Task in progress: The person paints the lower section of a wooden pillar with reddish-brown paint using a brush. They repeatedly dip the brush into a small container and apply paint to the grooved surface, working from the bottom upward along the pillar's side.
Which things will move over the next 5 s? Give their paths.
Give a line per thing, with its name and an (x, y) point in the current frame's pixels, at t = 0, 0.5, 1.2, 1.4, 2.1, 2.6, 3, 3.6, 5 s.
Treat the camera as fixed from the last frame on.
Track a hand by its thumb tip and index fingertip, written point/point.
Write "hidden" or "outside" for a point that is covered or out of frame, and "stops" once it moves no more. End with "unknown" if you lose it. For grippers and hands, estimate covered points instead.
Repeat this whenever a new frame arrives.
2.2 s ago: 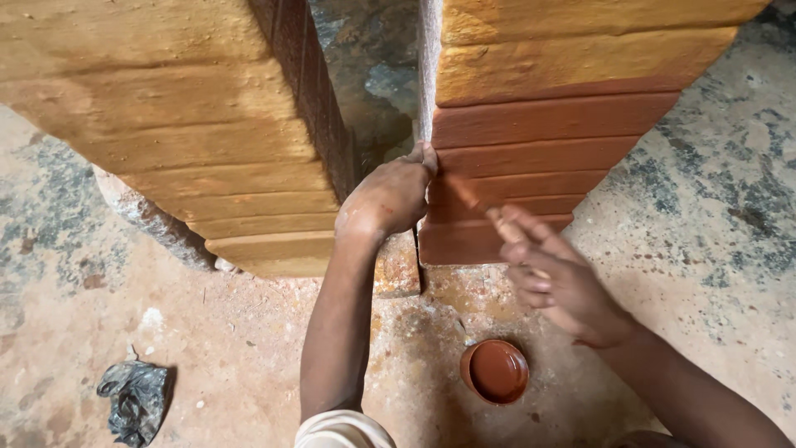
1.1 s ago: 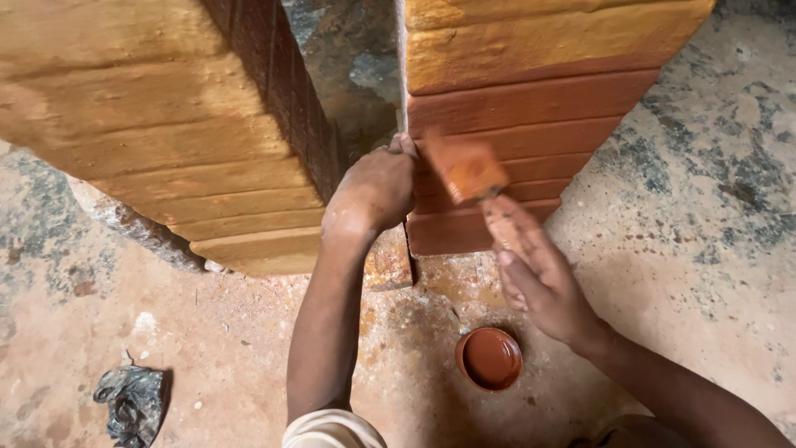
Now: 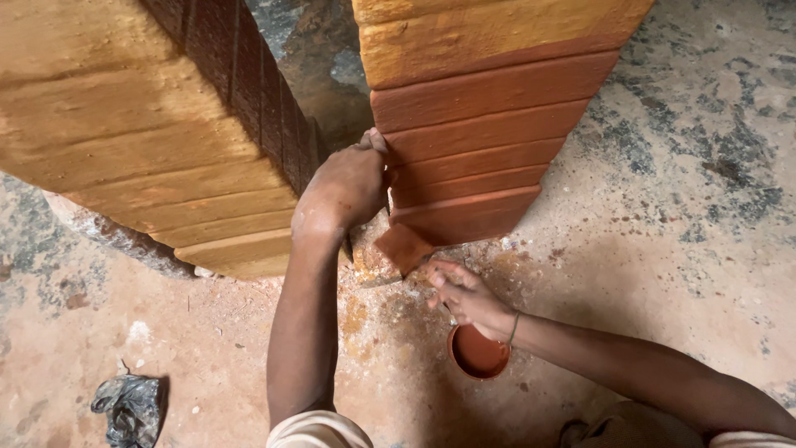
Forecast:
flat paintbrush with reddish-brown paint: (413, 258) (533, 222) (583, 231) (539, 228) (599, 225) (452, 244) (582, 222) (414, 263) (585, 238)
left hand: (387, 160)/(378, 180) (379, 154)/(374, 152) (395, 193)/(362, 134) (401, 221)/(385, 165) (397, 242)/(383, 188) (404, 241)/(390, 199) (402, 244)/(374, 188) (373, 255)/(376, 214) (386, 261)/(388, 217)
right hand: (440, 286)/(432, 268) (542, 255)/(543, 242) (583, 264)/(583, 263) (540, 253)/(531, 250) (594, 256)/(589, 242) (473, 286)/(467, 261) (559, 257)/(565, 234) (440, 300)/(429, 273) (568, 278)/(580, 260)

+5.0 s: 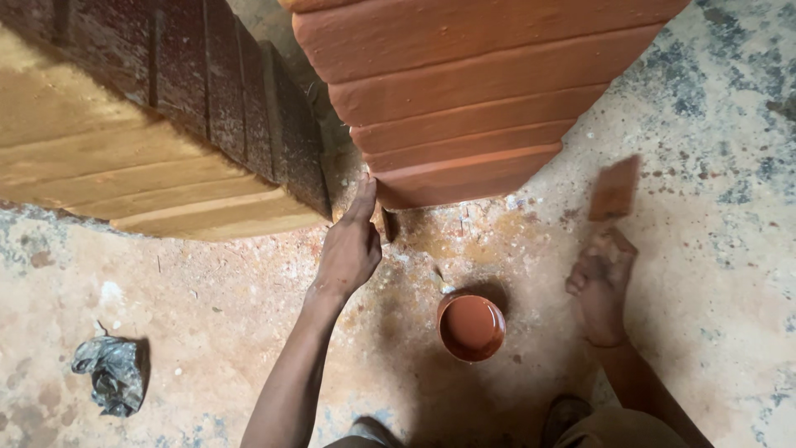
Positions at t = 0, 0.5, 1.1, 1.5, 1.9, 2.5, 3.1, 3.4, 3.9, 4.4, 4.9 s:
flat paintbrush with reddish-brown paint: (609, 209) (440, 220) (494, 212) (469, 215) (563, 216) (532, 206) (543, 209) (538, 201) (501, 221) (471, 218) (472, 212)
right hand: (582, 258)/(600, 236) (461, 271)/(457, 249) (491, 258)/(494, 240) (488, 256)/(482, 233) (552, 250)/(559, 236) (533, 260)/(542, 237) (550, 259)/(554, 232) (542, 264)/(550, 243) (514, 268)/(514, 240) (488, 268)/(489, 244) (500, 263)/(491, 231)

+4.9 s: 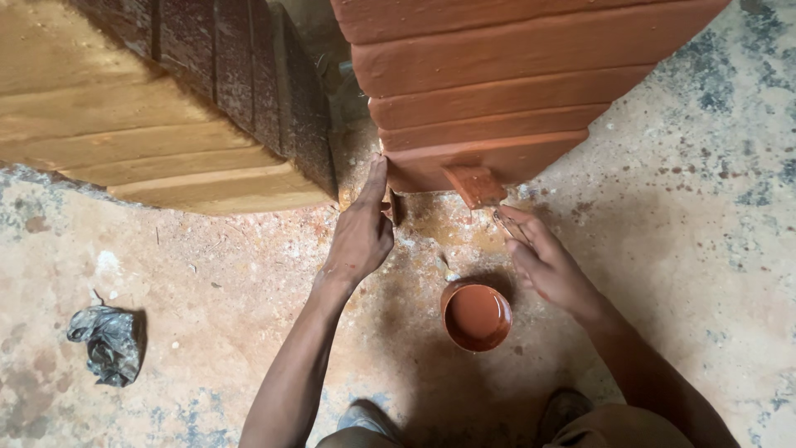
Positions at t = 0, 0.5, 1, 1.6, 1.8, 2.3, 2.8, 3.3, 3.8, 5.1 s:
flat paintbrush with reddish-brown paint: (485, 195) (455, 208) (460, 189) (480, 221) (518, 258) (491, 320) (514, 328) (515, 322) (515, 332) (541, 151)
left hand: (372, 226)/(376, 162) (378, 221)/(378, 155) (371, 225)/(376, 159) (374, 221)/(376, 156) (376, 222)/(375, 156) (385, 221)/(376, 154) (384, 220)/(375, 158) (381, 219)/(371, 160) (383, 189)/(355, 113) (365, 165)/(344, 104)
right hand: (511, 249)/(503, 216) (488, 258)/(482, 244) (499, 243)/(486, 209) (510, 258)/(503, 232) (568, 296)/(551, 266) (529, 346)/(500, 322) (571, 361)/(548, 336) (574, 354)/(552, 334) (575, 361)/(550, 336) (530, 231)/(534, 196)

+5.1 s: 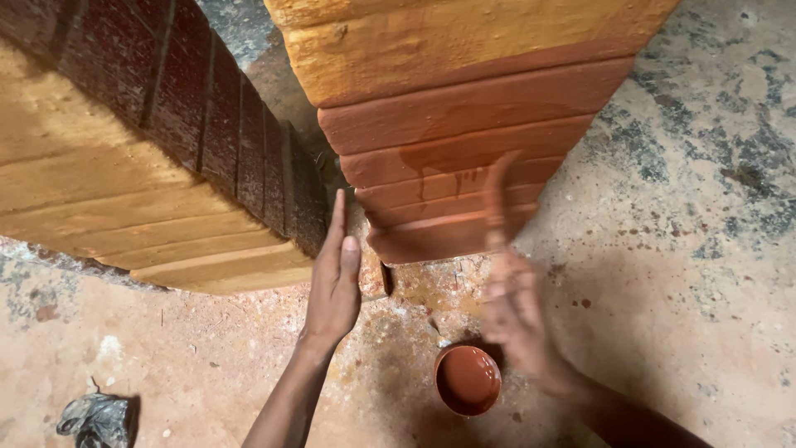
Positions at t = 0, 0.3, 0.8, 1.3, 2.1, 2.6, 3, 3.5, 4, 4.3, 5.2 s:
flat paintbrush with reddish-brown paint: (496, 219) (386, 259) (574, 233) (414, 251) (402, 291) (565, 259) (401, 295) (553, 266) (433, 292) (479, 268) (452, 282)
left hand: (351, 237)/(335, 192) (324, 252)/(304, 201) (376, 240)/(359, 212) (316, 238)/(324, 216) (371, 246)/(364, 228) (369, 244)/(366, 229) (374, 250)/(363, 236) (376, 249)/(363, 230) (377, 251)/(364, 233) (381, 254)/(365, 233) (395, 268)/(367, 234)
right hand: (497, 286)/(497, 256) (421, 310)/(410, 281) (569, 282)/(561, 257) (450, 304)/(437, 277) (425, 332)/(417, 307) (570, 303)/(567, 282) (433, 325)/(423, 310) (560, 300)/(557, 282) (456, 319)/(449, 307) (496, 290)/(488, 278) (473, 307)/(465, 293)

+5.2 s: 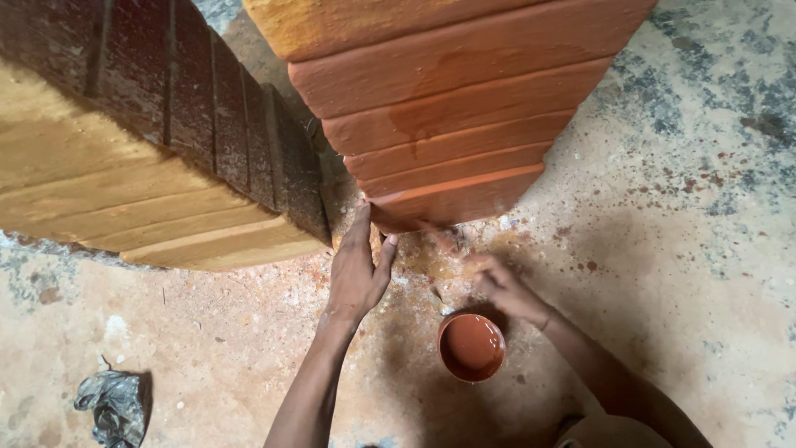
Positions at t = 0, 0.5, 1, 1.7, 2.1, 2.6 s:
flat paintbrush with reddish-brown paint: (453, 250) (561, 228) (508, 215) (415, 255) (579, 216) (361, 271)
left hand: (392, 239)/(360, 204) (385, 236)/(357, 203) (379, 231)/(355, 200) (375, 230)/(357, 204) (369, 229)/(354, 203) (313, 225)/(305, 198)
right hand: (474, 274)/(466, 261) (557, 265)/(555, 267) (524, 267)/(523, 244) (461, 293)/(452, 270) (570, 264)/(574, 247) (389, 299)/(385, 278)

